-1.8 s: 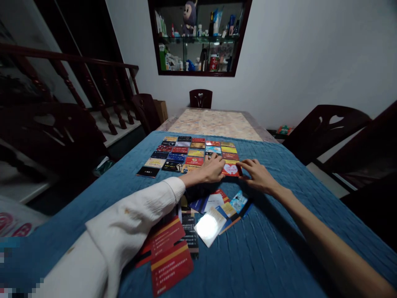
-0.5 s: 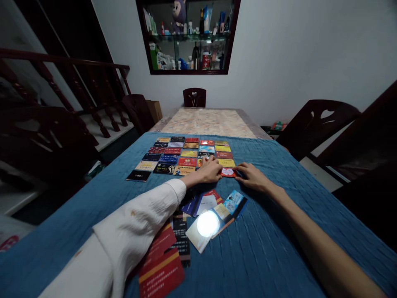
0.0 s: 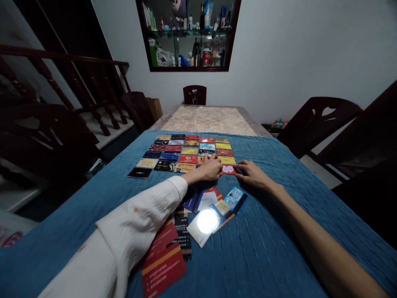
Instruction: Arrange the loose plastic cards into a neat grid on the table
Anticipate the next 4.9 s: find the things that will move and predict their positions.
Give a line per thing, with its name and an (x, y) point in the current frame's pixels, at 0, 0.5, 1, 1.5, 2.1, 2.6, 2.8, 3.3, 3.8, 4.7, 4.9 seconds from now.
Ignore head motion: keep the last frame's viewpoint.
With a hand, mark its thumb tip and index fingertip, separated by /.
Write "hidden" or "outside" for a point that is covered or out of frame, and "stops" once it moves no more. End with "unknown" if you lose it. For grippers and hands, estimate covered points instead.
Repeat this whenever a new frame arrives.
blue picture card: (234, 199) (234, 199) (234, 199) (240, 201) (247, 205) (244, 198) (243, 194) (242, 196) stops
left hand: (221, 174)/(220, 175) (221, 172)/(220, 172) (226, 186)/(225, 182) (245, 215)/(234, 204) (244, 213)/(236, 203) (237, 203)/(234, 207) (231, 200)/(234, 205) (228, 197)/(237, 196) (227, 200)/(236, 202) (225, 200)/(237, 190) (225, 201)/(237, 191)
right hand: (235, 174)/(230, 168) (238, 175)/(234, 167) (248, 189)/(234, 178) (250, 205)/(229, 193) (249, 206)/(236, 199) (253, 196)/(243, 197) (255, 195)/(243, 192) (255, 199)/(243, 190) (254, 201)/(242, 194) (253, 204)/(240, 186) (253, 204)/(239, 186)

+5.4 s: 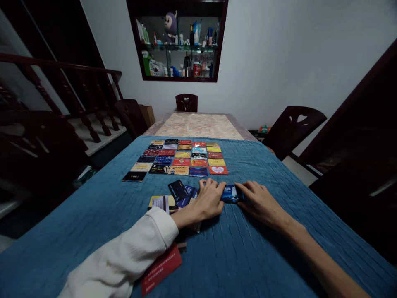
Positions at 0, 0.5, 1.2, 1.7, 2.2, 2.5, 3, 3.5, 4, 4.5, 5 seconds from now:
blue picture card: (231, 194) (229, 189) (223, 184) (221, 180) (223, 180) (223, 179) (221, 180) stops
left hand: (221, 202)/(226, 188) (221, 197)/(223, 184) (216, 190)/(215, 182) (217, 187)/(215, 180) (218, 186)/(217, 182) (218, 185)/(217, 182) (215, 185)/(215, 183) (187, 185)/(196, 183) (169, 190)/(181, 186) (171, 190)/(174, 188) (173, 191)/(176, 190)
right hand: (241, 200)/(232, 185) (239, 194)/(232, 180) (230, 190)/(224, 180) (229, 185)/(223, 177) (229, 185)/(225, 179) (229, 184)/(225, 179) (230, 185)/(226, 180) (226, 184)/(222, 180) (207, 189)/(204, 185) (188, 192)/(181, 185) (187, 195)/(176, 186)

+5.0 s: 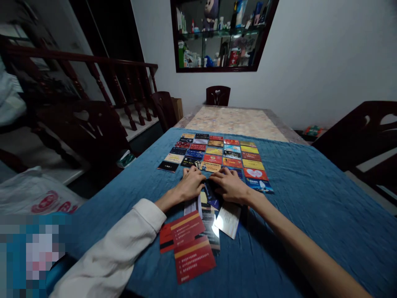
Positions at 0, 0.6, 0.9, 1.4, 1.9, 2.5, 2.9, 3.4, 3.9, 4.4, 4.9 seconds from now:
dark navy card: (210, 187) (213, 185) (215, 184) (218, 185) (219, 182) (213, 179) (209, 178) (208, 178) (206, 177) (190, 163) (175, 150)
left hand: (204, 185)/(206, 184) (206, 186)/(210, 182) (207, 187)/(210, 185) (207, 186)/(212, 190) (211, 190)/(214, 187) (203, 183)/(209, 177) (200, 179)/(206, 172) (201, 181)/(206, 169) (200, 185)/(206, 170) (184, 171)/(190, 159) (172, 156)/(177, 147)
right hand: (218, 192)/(206, 181) (221, 192)/(208, 175) (221, 190)/(209, 174) (223, 187)/(213, 170) (225, 184)/(220, 167) (220, 177)/(219, 170) (221, 183)/(215, 169) (220, 183)/(215, 170) (216, 184)/(213, 170) (201, 173)/(199, 161) (185, 157)/(185, 148)

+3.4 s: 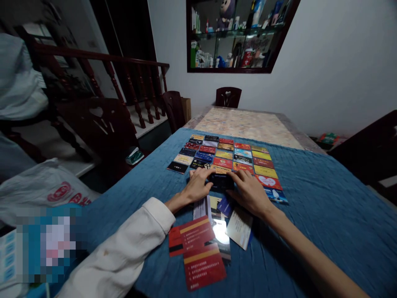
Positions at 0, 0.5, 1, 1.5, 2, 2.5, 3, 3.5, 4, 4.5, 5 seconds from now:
dark navy card: (220, 182) (218, 182) (201, 166) (186, 151) (184, 150) (185, 151) (185, 151) stops
left hand: (211, 184)/(216, 173) (210, 188)/(217, 174) (194, 173)/(201, 161) (182, 157)/(187, 148) (180, 153)/(184, 148) (180, 155)/(185, 152) (181, 154)/(186, 152) (182, 153)/(186, 152) (182, 151)/(185, 151) (204, 165)/(207, 166) (240, 224)/(233, 216)
right hand: (230, 188)/(225, 174) (227, 188)/(224, 174) (212, 176)/(209, 164) (195, 159)/(195, 149) (192, 155)/(192, 150) (193, 155)/(192, 152) (193, 155)/(193, 153) (194, 155)/(193, 153) (203, 155)/(201, 153) (221, 170)/(219, 169) (242, 199)/(233, 199)

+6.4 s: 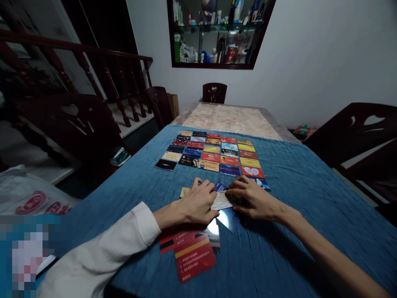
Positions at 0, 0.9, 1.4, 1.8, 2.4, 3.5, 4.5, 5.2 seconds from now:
black card with a white back: (221, 200) (223, 187) (219, 186) (218, 186) (218, 184) (214, 182) (188, 164) (188, 161)
left hand: (219, 214)/(213, 202) (214, 188)/(212, 195) (207, 188)/(215, 182) (206, 188)/(216, 179) (205, 186)/(213, 179) (201, 185)/(209, 170) (180, 169)/(184, 160) (181, 165)/(184, 161)
right hand: (234, 207)/(224, 196) (231, 191)/(221, 190) (230, 188)/(222, 181) (231, 188)/(222, 181) (230, 190)/(223, 178) (224, 187)/(219, 172) (196, 172)/(195, 161) (195, 168)/(195, 163)

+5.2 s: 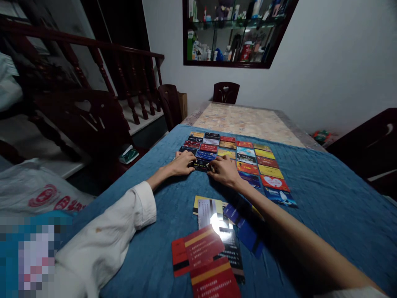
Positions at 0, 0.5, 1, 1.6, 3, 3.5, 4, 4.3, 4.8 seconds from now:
indigo card with white text: (234, 214) (234, 214) (234, 214) (234, 214) (238, 202) (238, 202) (237, 195) (233, 192) (233, 189)
left hand: (194, 169)/(196, 164) (194, 168)/(198, 167) (194, 167)/(196, 168) (215, 185)/(216, 183) (235, 212)/(229, 202) (234, 207)/(225, 205) (229, 194)/(229, 199) (221, 188)/(229, 190) (218, 187)/(229, 183)
right hand: (208, 172)/(208, 168) (208, 172)/(209, 168) (210, 172)/(210, 168) (230, 179)/(225, 177) (241, 202)/(234, 193) (242, 206)/(235, 197) (244, 194)/(236, 193) (244, 191)/(235, 186) (244, 191)/(236, 183)

